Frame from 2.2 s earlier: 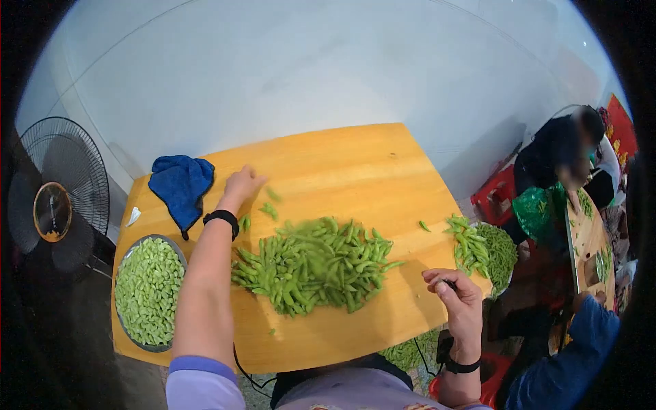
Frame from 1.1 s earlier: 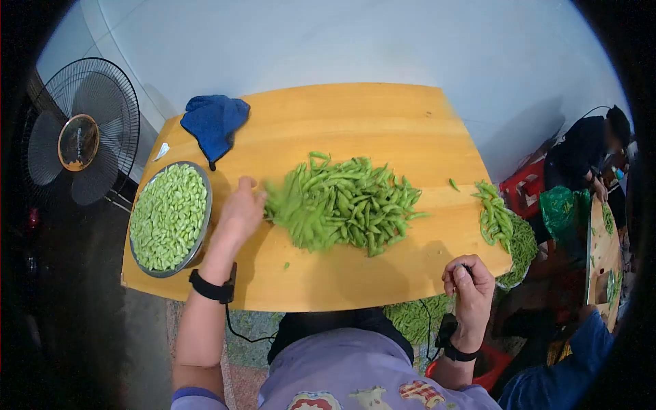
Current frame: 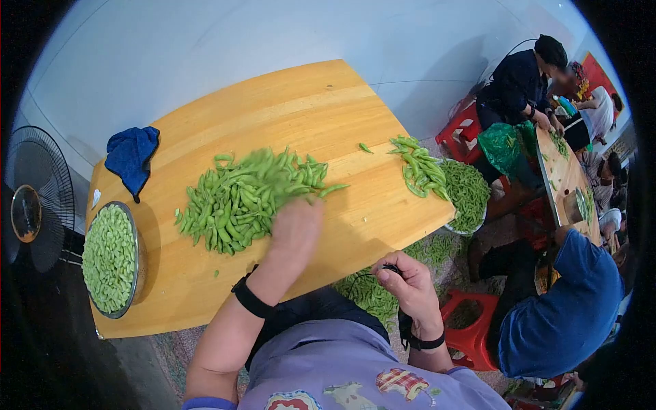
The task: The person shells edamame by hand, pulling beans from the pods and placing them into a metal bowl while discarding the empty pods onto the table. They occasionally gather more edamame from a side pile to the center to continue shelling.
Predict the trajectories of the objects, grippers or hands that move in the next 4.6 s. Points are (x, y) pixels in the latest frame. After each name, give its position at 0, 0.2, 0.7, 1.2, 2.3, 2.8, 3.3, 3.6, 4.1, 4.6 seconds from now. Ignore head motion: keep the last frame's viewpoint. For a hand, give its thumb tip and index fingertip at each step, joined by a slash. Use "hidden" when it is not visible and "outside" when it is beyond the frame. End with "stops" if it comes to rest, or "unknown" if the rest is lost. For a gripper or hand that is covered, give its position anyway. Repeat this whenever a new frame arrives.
small black shelling tool: (392, 270) (387, 268) (369, 262) hidden (383, 293) (385, 283) (381, 291) (426, 275) (395, 247) (346, 247)
green edamame pod: hidden hidden (342, 252) (351, 274) (363, 274) (365, 274) (366, 275) hidden hidden hidden
long edamame pod: (333, 189) (333, 189) (333, 189) (333, 189) (333, 189) (333, 189) (333, 189) (335, 198) (341, 220) (325, 245)
left hand: (311, 220)/(309, 215) (308, 222)/(310, 218) (340, 238)/(338, 238) (341, 251)/(337, 252) (365, 272)/(363, 272) (358, 268)/(364, 270) (363, 280)/(367, 276) (352, 200)/(339, 197) (344, 201)/(345, 207) (321, 232)/(321, 225)
right hand: (379, 275)/(376, 271) (371, 273)/(370, 269) (360, 266)/(360, 257) (361, 280)/(354, 275) (364, 293)/(370, 287) (370, 285)/(372, 280) (372, 290)/(377, 283) (413, 277)/(421, 252) (384, 251)/(377, 246) (332, 253)/(327, 250)

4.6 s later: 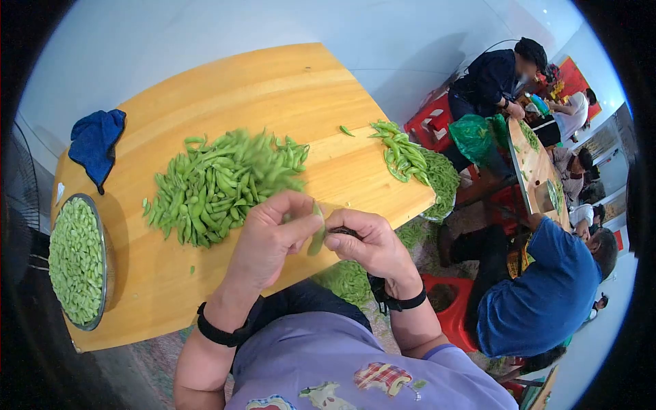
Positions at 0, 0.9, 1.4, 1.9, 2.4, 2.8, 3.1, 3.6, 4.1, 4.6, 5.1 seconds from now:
small black shelling tool: (343, 233) (352, 262) (343, 251) (330, 253) (332, 247) (343, 236) (340, 244) (351, 264) (349, 279) (398, 261) (340, 258)
long edamame pod: (317, 232) (336, 284) (319, 260) (316, 230) (318, 232) (329, 222) (327, 227) (342, 246) (336, 259) (375, 226) (402, 221)
left hand: (318, 217)/(317, 209) (319, 247)/(322, 243) (316, 239)/(308, 254) (306, 236)/(310, 242) (305, 244)/(311, 239) (309, 247)/(313, 257) (307, 246)/(312, 259) (326, 268)/(318, 271) (322, 275)/(326, 282) (273, 223)/(260, 221) (271, 228)/(260, 227)
right hand: (329, 240)/(322, 237) (346, 273)/(334, 270) (325, 261)/(328, 265) (314, 251)/(321, 247) (315, 247)/(321, 242) (329, 236)/(329, 235) (325, 245)/(319, 241) (333, 267)/(333, 267) (335, 281)/(339, 275) (382, 261)/(386, 242) (321, 266)/(320, 255)

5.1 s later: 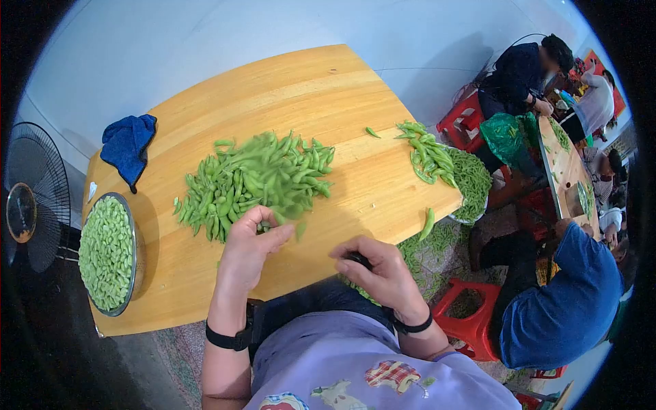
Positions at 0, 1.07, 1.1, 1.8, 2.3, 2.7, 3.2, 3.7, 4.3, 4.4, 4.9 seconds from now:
small black shelling tool: (357, 259) (344, 262) (344, 262) (350, 258) (361, 249) (361, 256) (365, 263) (364, 251) (367, 253) (368, 258) (343, 274)
green edamame pod: (281, 218) (318, 269) (319, 269) (326, 260) (336, 241) (340, 243) (342, 259) (338, 238) (348, 254) (349, 247) (331, 258)
handful of shelled beans: hidden hidden hidden hidden hidden hidden (308, 256) (310, 267) (313, 281) (320, 278) hidden
left hand: (292, 227)/(282, 227) (314, 251)/(314, 250) (314, 252)/(314, 251) (330, 249)/(326, 253) (331, 252)/(332, 248) (326, 249)/(332, 240) (332, 258)/(333, 246) (320, 242)/(317, 242) (328, 255)/(332, 263) (330, 252)/(337, 258) (322, 256)/(325, 248)
right hand: (338, 266)/(338, 255) (325, 273)/(324, 266) (326, 274)/(325, 267) (329, 268)/(330, 266) (343, 253)/(343, 252) (345, 257)/(352, 251) (353, 271)/(353, 264) (350, 261)/(343, 235) (349, 266)/(346, 254) (347, 264)/(351, 251) (335, 275)/(342, 264)

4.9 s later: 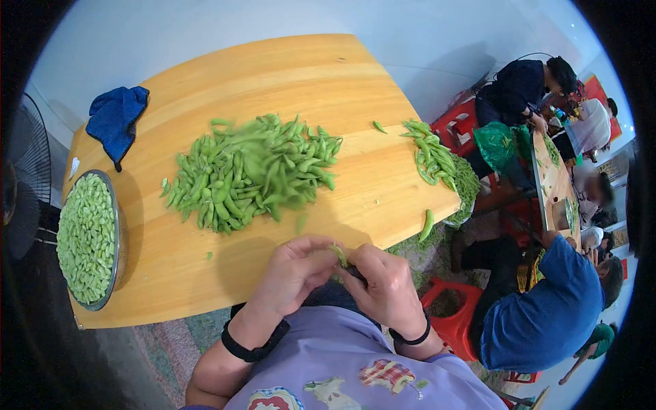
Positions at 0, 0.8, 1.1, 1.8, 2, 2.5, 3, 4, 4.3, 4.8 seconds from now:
small black shelling tool: (355, 274) (366, 249) (333, 238) (356, 253) (359, 255) (361, 259) (366, 257) (363, 259) (372, 265) (353, 260)
green edamame pod: (339, 255) (382, 208) stops
green edamame pod: hidden hidden (305, 229) (328, 240) (330, 240) (334, 248) (337, 250) (338, 257) (343, 251) (345, 234)
handful of shelled beans: hidden hidden (278, 230) (291, 236) (296, 238) (303, 240) hidden hidden hidden hidden
left hand: (331, 253)/(335, 245) (270, 205)/(262, 200) (302, 233)/(296, 227) (324, 241)/(319, 241) (326, 242)/(322, 240) (334, 248)/(332, 248) (332, 243)/(329, 237) (340, 258)/(338, 256) (336, 251)/(332, 252) (327, 238)/(329, 233)
right hand: (345, 274)/(355, 263) (347, 255)/(350, 219) (321, 242)/(321, 224) (335, 264)/(334, 254) (339, 264)/(340, 256) (343, 270)/(341, 262) (345, 264)/(342, 258) (341, 276)/(337, 272) (349, 276)/(349, 270) (343, 258)/(347, 245)

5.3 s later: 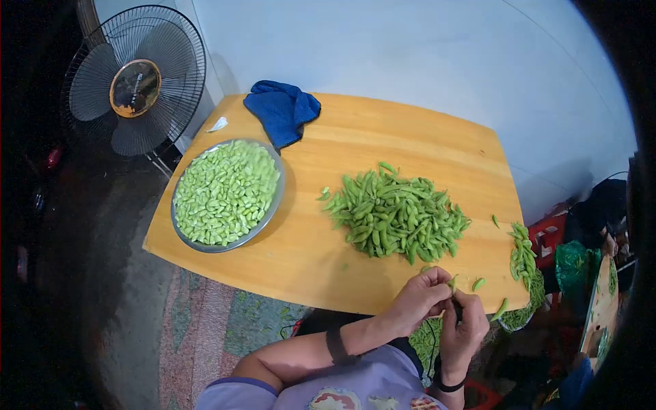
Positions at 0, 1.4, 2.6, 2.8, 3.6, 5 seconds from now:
small black shelling tool: (457, 309) hidden (452, 334) (446, 333) (468, 316) (467, 327)
green edamame pod: (453, 284) (474, 302) stops
green edamame pod: hidden hidden hidden hidden (454, 305) (453, 322)
left hand: (451, 295)/(453, 289) (242, 155)/(252, 140) (358, 225)/(355, 221) (361, 232)/(359, 226) (457, 296)/(460, 301) (451, 322)/(448, 322)
right hand: (452, 304)/(459, 295) (474, 320)/(472, 318) (441, 336)/(443, 329) (435, 338)/(438, 331) (457, 321)/(456, 312) (457, 329)/(454, 326)

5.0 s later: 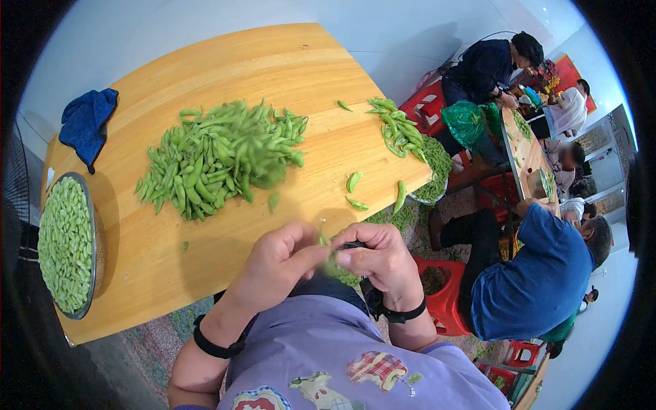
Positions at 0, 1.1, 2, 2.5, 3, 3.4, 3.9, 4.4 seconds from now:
small black shelling tool: (352, 246) (344, 236) (257, 221) (269, 210) (303, 238) (302, 237) (316, 249) (400, 221)
green edamame pod: (327, 249) (317, 226) hidden hidden hidden hidden hidden hidden
green edamame pod: hidden hidden (224, 219) (245, 202) (272, 223) (282, 227) (296, 233) (358, 179)
left hand: (324, 251)/(322, 251) (311, 239)/(311, 216) (227, 223)/(221, 209) (251, 229)/(241, 226) (265, 239)/(273, 242) (270, 241)/(267, 241) (289, 249)/(287, 237) (236, 184)/(238, 182)
right hand: (338, 255)/(334, 252) (329, 241)/(332, 233) (243, 226)/(250, 220) (249, 216)/(252, 213) (286, 243)/(287, 233) (287, 245)/(283, 240) (303, 257)/(303, 245) (389, 221)/(395, 193)

